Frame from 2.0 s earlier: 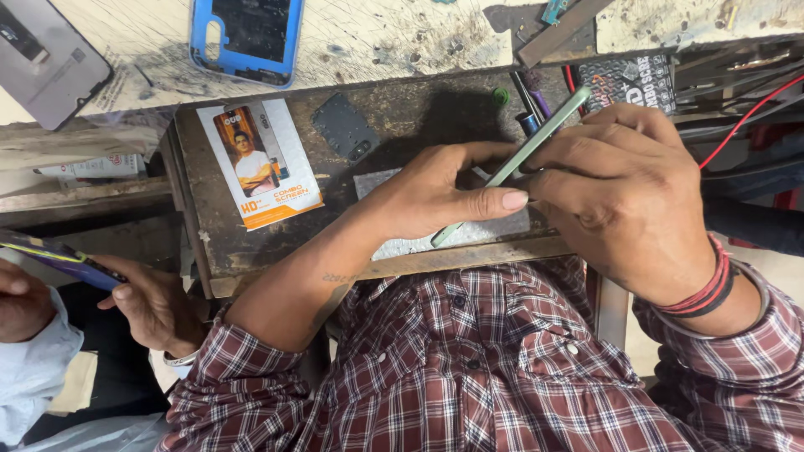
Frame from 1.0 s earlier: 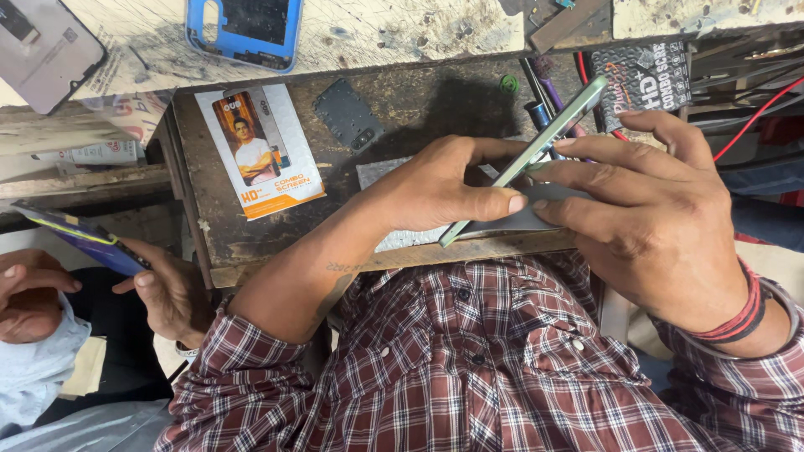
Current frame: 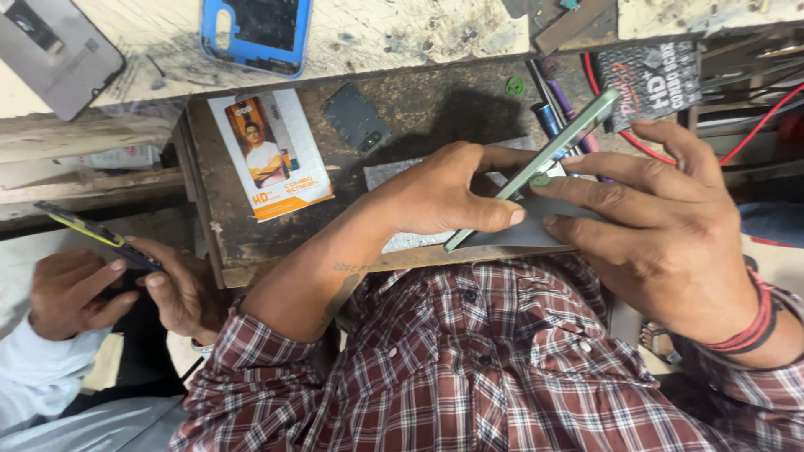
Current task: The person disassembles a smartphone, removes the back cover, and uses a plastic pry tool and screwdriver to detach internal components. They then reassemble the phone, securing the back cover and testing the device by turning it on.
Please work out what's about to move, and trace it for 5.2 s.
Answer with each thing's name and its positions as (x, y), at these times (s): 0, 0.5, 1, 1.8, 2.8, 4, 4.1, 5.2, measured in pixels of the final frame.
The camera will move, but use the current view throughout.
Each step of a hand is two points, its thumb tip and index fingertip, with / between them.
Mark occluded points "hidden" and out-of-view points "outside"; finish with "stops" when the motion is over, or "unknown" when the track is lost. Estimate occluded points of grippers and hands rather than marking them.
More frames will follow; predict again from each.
light green smartphone body: (533, 168) (524, 165) (522, 167) (510, 136) (465, 157) (469, 163) (470, 164) (457, 158)
light green back cover with gray inside: (540, 221) (535, 220) (533, 224) (575, 152) (543, 94) (572, 78) (578, 76) (586, 35)
left hand: (516, 222)/(540, 165) (505, 220)/(539, 161) (499, 223)/(532, 157) (512, 219)/(513, 104) (549, 199)/(521, 109) (569, 199)/(546, 79) (572, 198)/(551, 79) (531, 194)/(536, 157)
right hand: (560, 230)/(559, 229) (552, 232)/(549, 225) (548, 236)/(543, 232) (551, 206)/(641, 143) (558, 163)/(565, 178) (589, 149)/(586, 163) (591, 150)/(587, 164) (626, 120)/(598, 137)

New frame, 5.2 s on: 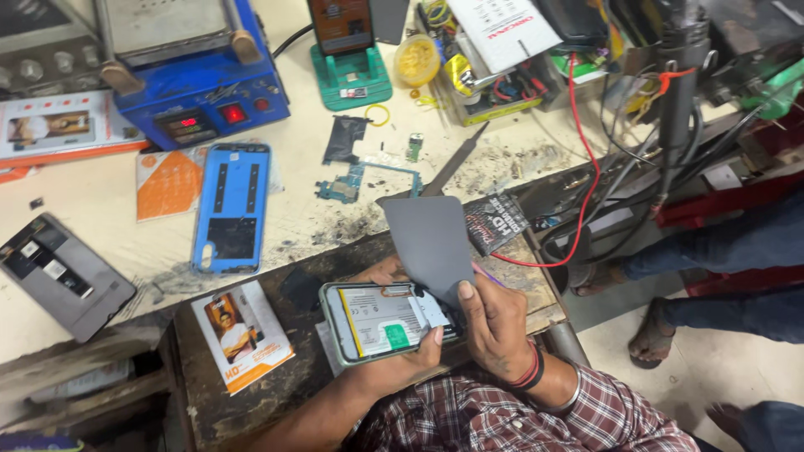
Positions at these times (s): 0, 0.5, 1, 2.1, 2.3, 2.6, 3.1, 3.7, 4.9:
light green smartphone body: (387, 321) (389, 324) (386, 318) (390, 361) (406, 349) (402, 341) (422, 318) stops
light green back cover with gray inside: (431, 245) (429, 246) (418, 231) (441, 335) (446, 372) (427, 353) (436, 357) stops
left hand: (439, 333)/(435, 309) (444, 329)/(421, 281) (448, 329)/(415, 267) (461, 353)/(450, 286) (399, 321)/(440, 306) (395, 316)/(442, 315) (409, 337)/(434, 285) (413, 343)/(428, 285) (409, 341)/(418, 283)
right hand: (465, 281)/(460, 291) (466, 279)/(465, 290) (467, 279)/(471, 296) (466, 293)/(467, 277) (460, 312)/(465, 290) (461, 305)/(450, 281) (446, 327)/(454, 302) (438, 327)/(453, 329) (448, 333)/(463, 335)

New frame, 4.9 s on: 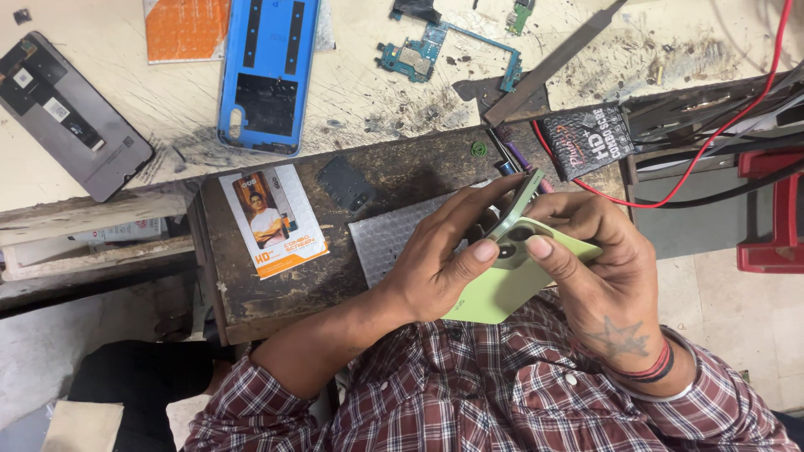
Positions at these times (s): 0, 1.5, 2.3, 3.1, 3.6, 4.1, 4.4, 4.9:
light green smartphone body: (509, 220) (505, 266) (498, 329) (438, 286) (419, 263) (418, 258) (421, 254) (468, 226)
light green back cover with gray inside: (515, 274) (542, 311) (527, 357) (607, 335) hidden hidden hidden hidden
left hand: (496, 247)/(510, 176) (519, 274)/(524, 209) (509, 288)/(514, 262) (401, 229)/(432, 193) (376, 208)/(416, 171) (374, 206)/(416, 170) (366, 226)/(400, 165) (426, 229)/(411, 159)
right hand: (538, 245)/(556, 251) (545, 278)/(549, 249) (523, 330)/(541, 310) (650, 310)/(646, 290) outside outside (517, 265)/(517, 199) (506, 276)/(493, 183)

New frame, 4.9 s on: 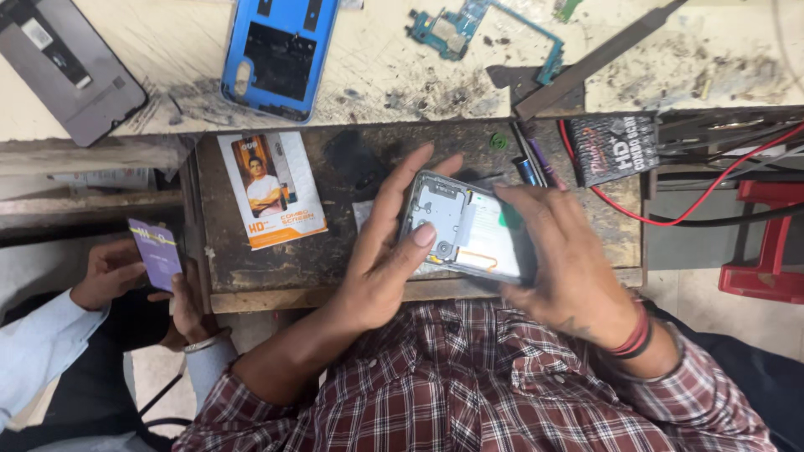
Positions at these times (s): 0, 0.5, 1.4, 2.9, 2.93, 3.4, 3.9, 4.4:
light green smartphone body: (471, 230) (462, 230) (454, 214) (455, 226) stops
blue precision screwdriver: (528, 173) (528, 173) hidden (552, 194) (553, 193) (548, 193) (528, 196) (520, 197)
left hand: (429, 229)/(421, 150) (407, 289)/(393, 173) (412, 268)/(408, 179) (416, 278)/(412, 188) stops
right hand: (500, 283)/(504, 188) (499, 272)/(463, 197) (522, 167)/(540, 157) (561, 200)/(564, 182) (560, 200)/(564, 183) (557, 201)/(558, 185) (575, 207)/(575, 197) (576, 196)/(576, 195)

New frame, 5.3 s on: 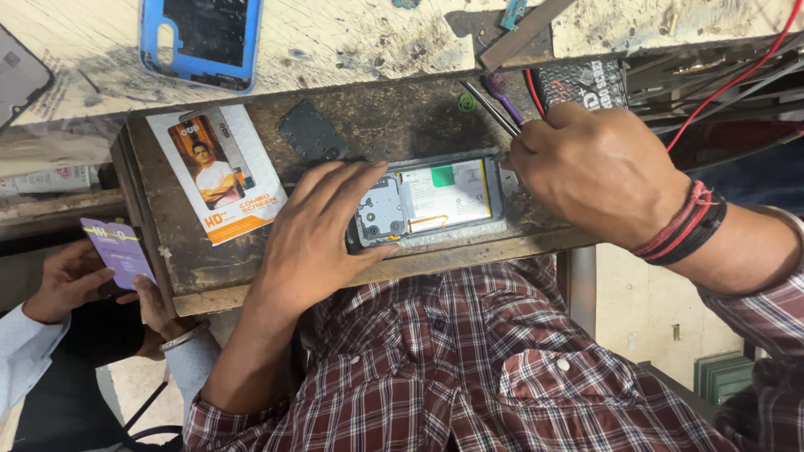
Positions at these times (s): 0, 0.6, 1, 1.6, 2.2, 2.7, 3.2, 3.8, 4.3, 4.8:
right hand: (544, 162)/(540, 158) (550, 152)/(557, 152) (541, 162)/(535, 151) (546, 155)/(536, 146) (543, 158)/(537, 154) (545, 154)/(537, 149) (538, 161)/(534, 156) (543, 152)/(526, 142) (543, 157)/(524, 149) (562, 163)/(513, 143)

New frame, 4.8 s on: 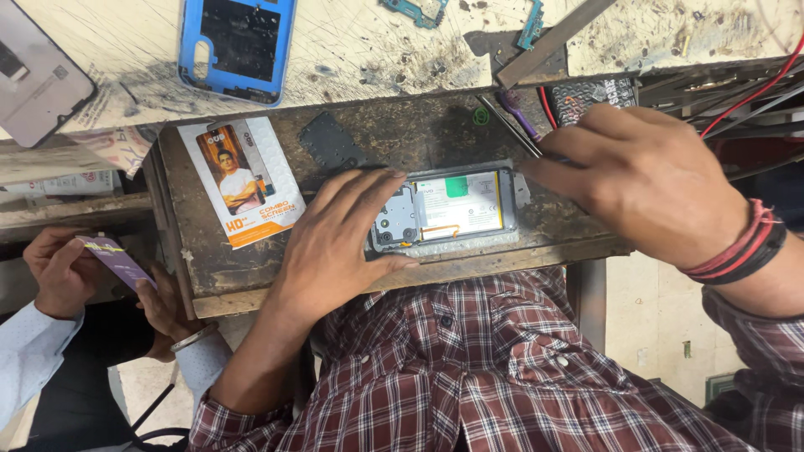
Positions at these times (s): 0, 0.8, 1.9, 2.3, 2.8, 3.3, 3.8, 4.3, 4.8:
light green smartphone body: (443, 208) (462, 204) (453, 198) (453, 198) (453, 197) (449, 185) stops
blue precision screwdriver: hidden (527, 192) (549, 156) (551, 153) (564, 168) (556, 165) (546, 161) (539, 154) hidden
left hand: (409, 267)/(394, 173) (485, 209)/(484, 192) outside outside (454, 249)/(464, 166) (456, 228)/(449, 145) (449, 231)/(443, 151) (445, 231)/(440, 152) (448, 221)/(440, 148)
right hand: (580, 178)/(532, 158) (548, 195)/(549, 178) (564, 160)/(568, 147) (562, 160)/(569, 145) (567, 180)/(573, 161) (577, 204)/(571, 174) (566, 173)/(557, 155) (565, 168)/(546, 153) (542, 156)/(550, 155)

